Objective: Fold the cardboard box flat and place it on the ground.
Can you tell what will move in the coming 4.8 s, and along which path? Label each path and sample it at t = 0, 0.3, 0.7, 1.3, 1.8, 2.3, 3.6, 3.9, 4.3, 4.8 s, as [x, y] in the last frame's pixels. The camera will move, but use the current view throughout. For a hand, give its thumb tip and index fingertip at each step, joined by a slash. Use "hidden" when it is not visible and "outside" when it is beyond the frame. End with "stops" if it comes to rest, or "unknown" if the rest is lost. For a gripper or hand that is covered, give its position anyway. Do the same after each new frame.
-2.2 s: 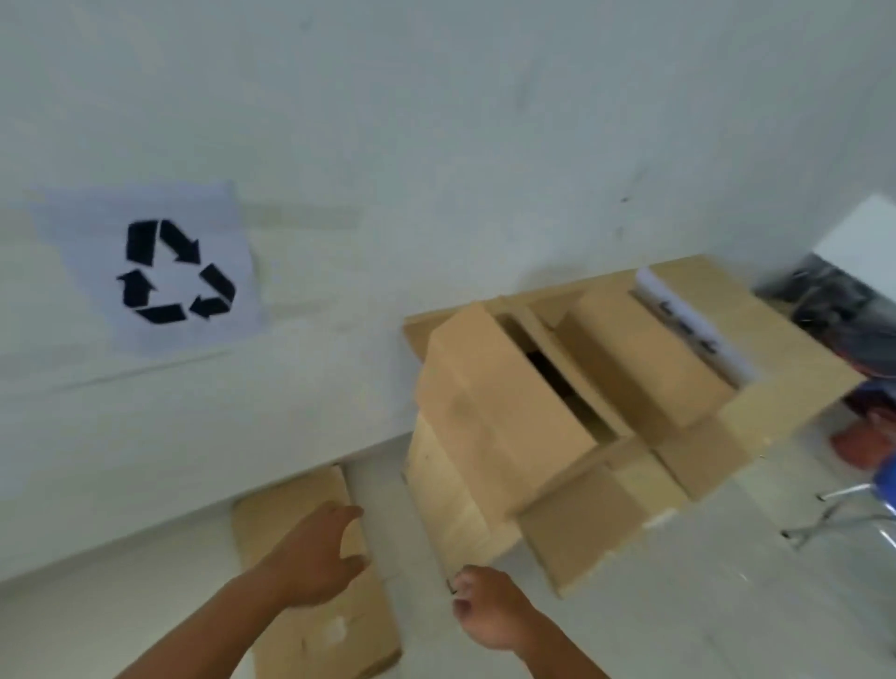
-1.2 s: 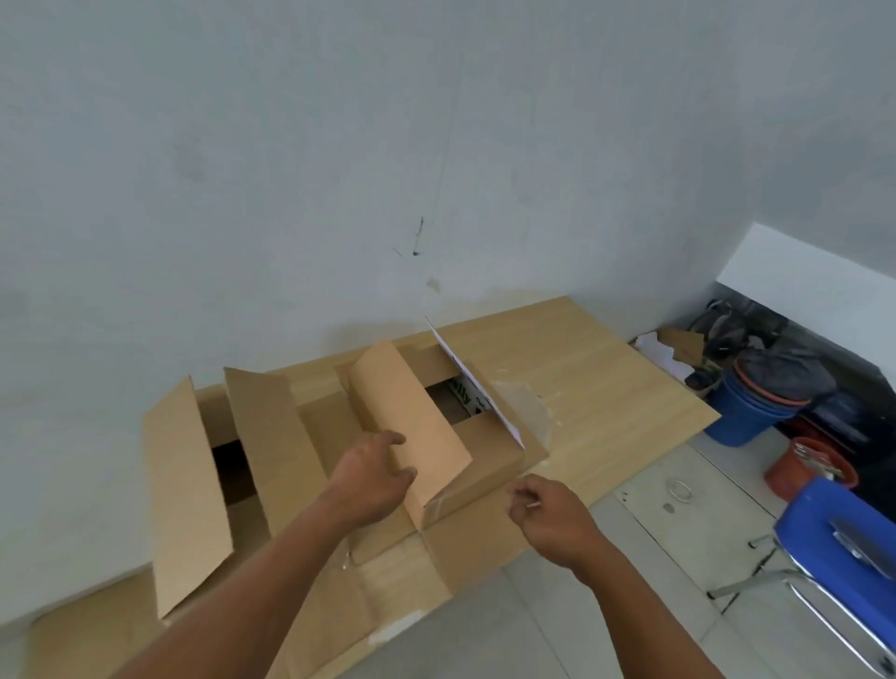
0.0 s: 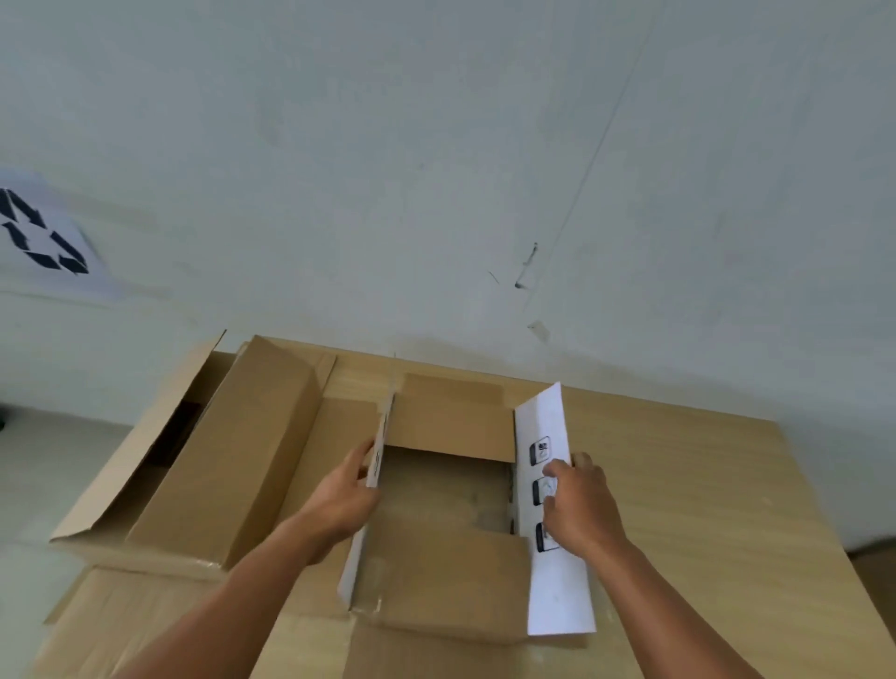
cardboard box with white printed lining: [451, 515] [461, 508] [466, 513] [472, 519] [477, 504] [496, 512] [556, 515] [511, 531] [482, 536] [478, 547]
left hand: [369, 496]/[372, 433] [360, 514]/[354, 427] [407, 489]/[390, 447] [429, 528]/[398, 445] [460, 574]/[410, 458] [420, 572]/[433, 556] [469, 512]/[480, 470] [430, 538]/[436, 503] [416, 557]/[400, 502] [480, 537]/[469, 494]
right hand: [550, 499]/[545, 467] [562, 523]/[544, 497] [533, 574]/[503, 566] [476, 468]/[499, 440] [535, 408]/[538, 400] [601, 408]/[622, 384] [660, 518]/[624, 515] [612, 534]/[596, 516] [546, 512]/[573, 487] [488, 540]/[487, 498]

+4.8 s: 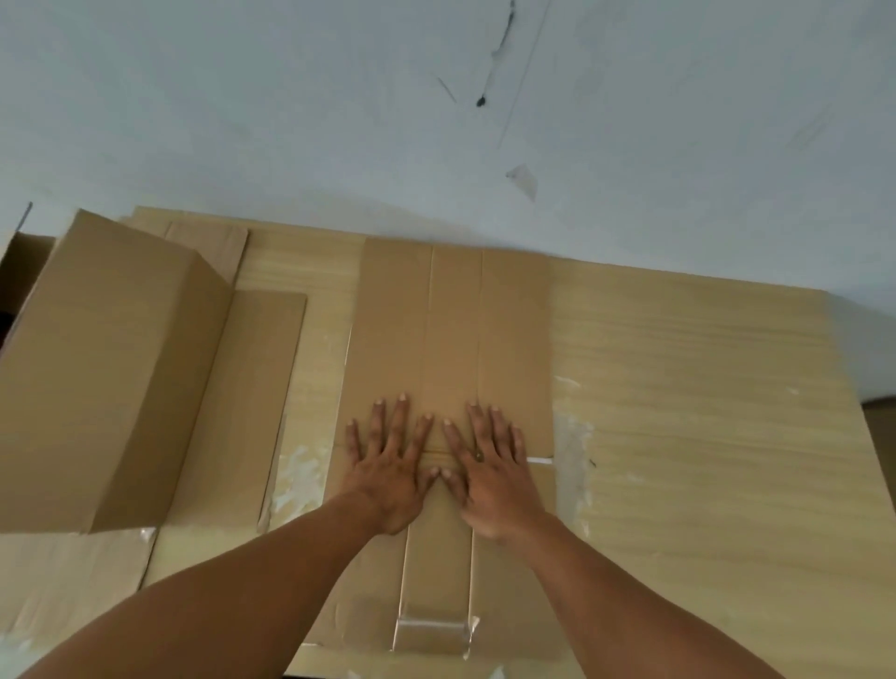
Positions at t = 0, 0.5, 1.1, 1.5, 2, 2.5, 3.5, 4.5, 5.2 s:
cardboard box with white printed lining: [442, 455] [447, 453] [448, 455] [444, 473] [392, 489] outside outside [72, 440] [133, 433]
left hand: [436, 461]/[424, 408] [433, 466]/[415, 405] [379, 443]/[338, 422] [364, 456]/[351, 441] [284, 481]/[270, 473] outside outside [22, 429]/[34, 421] [86, 426]/[88, 411]
right hand: [445, 464]/[446, 413] [493, 463]/[515, 416] [506, 468]/[558, 434] [537, 480]/[548, 439] [498, 502]/[517, 427] outside outside [115, 456]/[113, 427] [164, 444]/[174, 425]

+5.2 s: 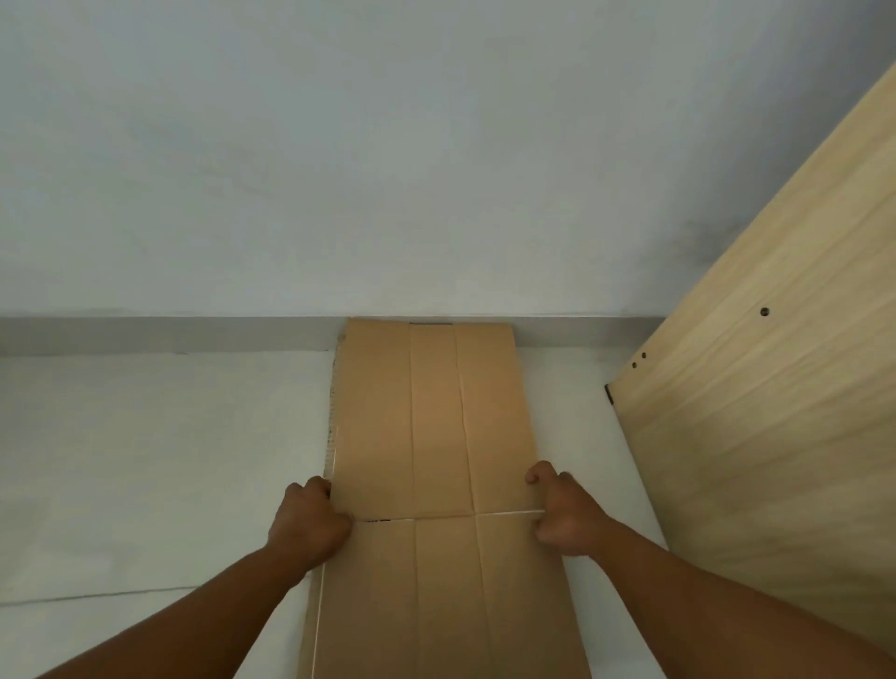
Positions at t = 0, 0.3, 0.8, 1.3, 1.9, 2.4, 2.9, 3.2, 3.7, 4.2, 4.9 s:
cardboard box with white printed lining: [442, 515] [443, 517] [438, 518] [438, 516] [503, 416] stops
left hand: [349, 514]/[329, 486] [389, 531]/[330, 447] [385, 538]/[420, 459] [377, 535]/[419, 457] [523, 596]/[505, 442] unknown
right hand: [538, 520]/[527, 478] [515, 530]/[516, 455] [460, 550]/[443, 453] [466, 548]/[446, 453] [690, 557]/[640, 503] unknown

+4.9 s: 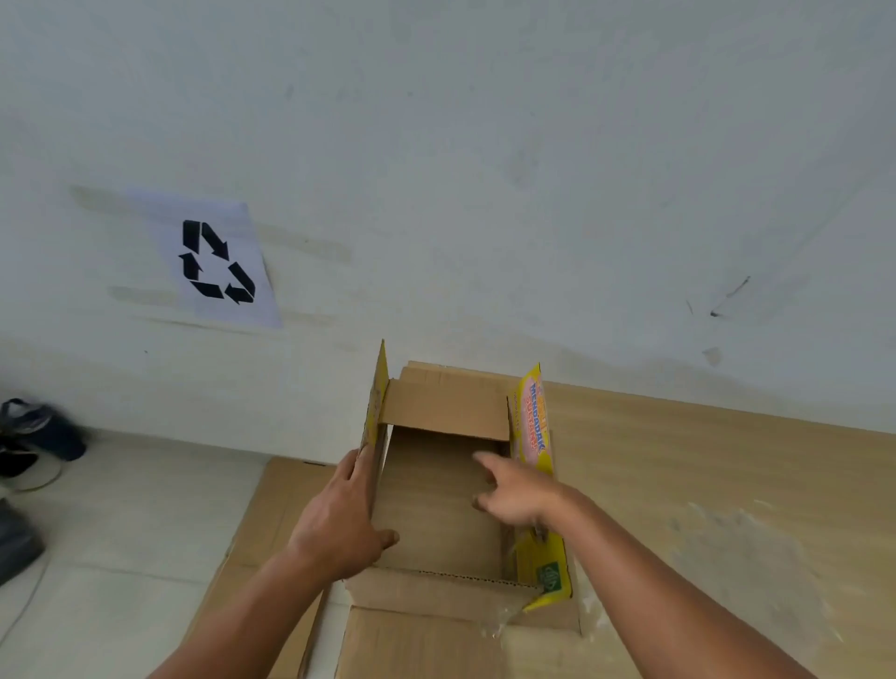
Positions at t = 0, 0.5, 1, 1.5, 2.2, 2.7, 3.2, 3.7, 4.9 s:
cardboard box with yellow printed lining: [451, 497] [444, 482] [443, 483] [465, 453] [454, 474] [540, 493] [516, 544] [492, 564] [490, 578]
left hand: [406, 528]/[371, 430] [392, 501]/[385, 436] [424, 531]/[390, 449] [437, 578]/[430, 451] [457, 405]/[481, 380] [538, 393]/[559, 369] [493, 446]/[499, 437] [461, 526]/[436, 466] [508, 544]/[493, 500]
right hand: [474, 496]/[476, 446] [492, 398]/[507, 364] [524, 407]/[528, 365] [578, 354]/[608, 308] [588, 312]/[659, 276] [732, 521]/[657, 498] [661, 503]/[627, 504] [599, 502]/[602, 496] [546, 545]/[555, 516]

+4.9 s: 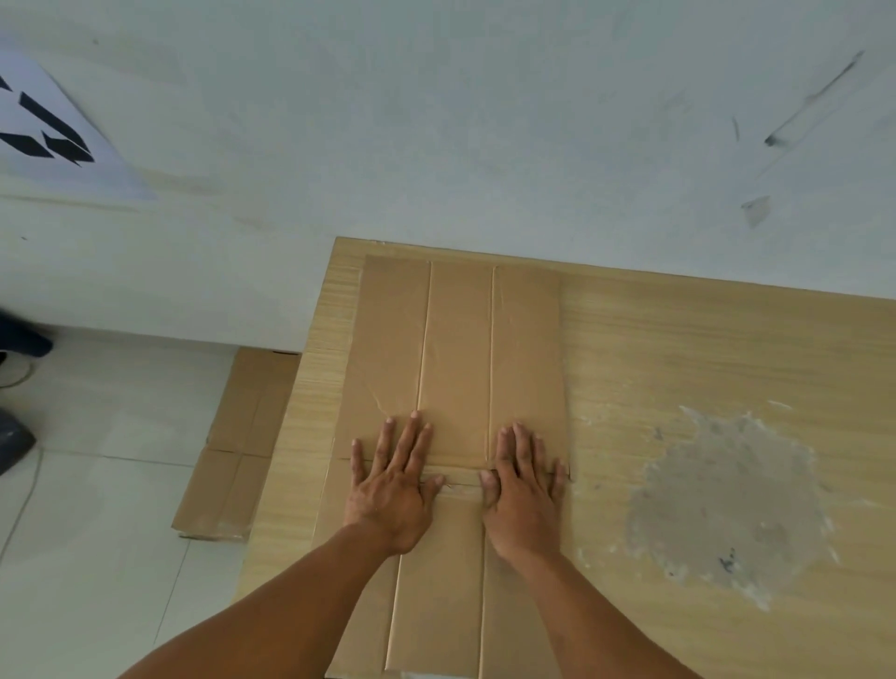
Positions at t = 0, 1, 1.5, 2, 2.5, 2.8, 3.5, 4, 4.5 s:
cardboard box with yellow printed lining: [452, 473] [446, 480] [292, 509] [49, 527] [170, 469] [230, 460] [250, 454] stops
left hand: [438, 469]/[424, 417] [350, 457]/[334, 438] [184, 483]/[171, 458] outside [111, 447]/[115, 440] [184, 446]/[185, 440] [210, 445]/[198, 425] [225, 461]/[213, 418] [229, 479]/[250, 430]
right hand: [487, 469]/[506, 431] [540, 466]/[569, 448] [407, 487]/[411, 458] [150, 529]/[174, 460] [237, 483]/[250, 443] [283, 468]/[288, 440] [285, 458]/[306, 432] [266, 459]/[289, 423] [258, 475]/[269, 432]

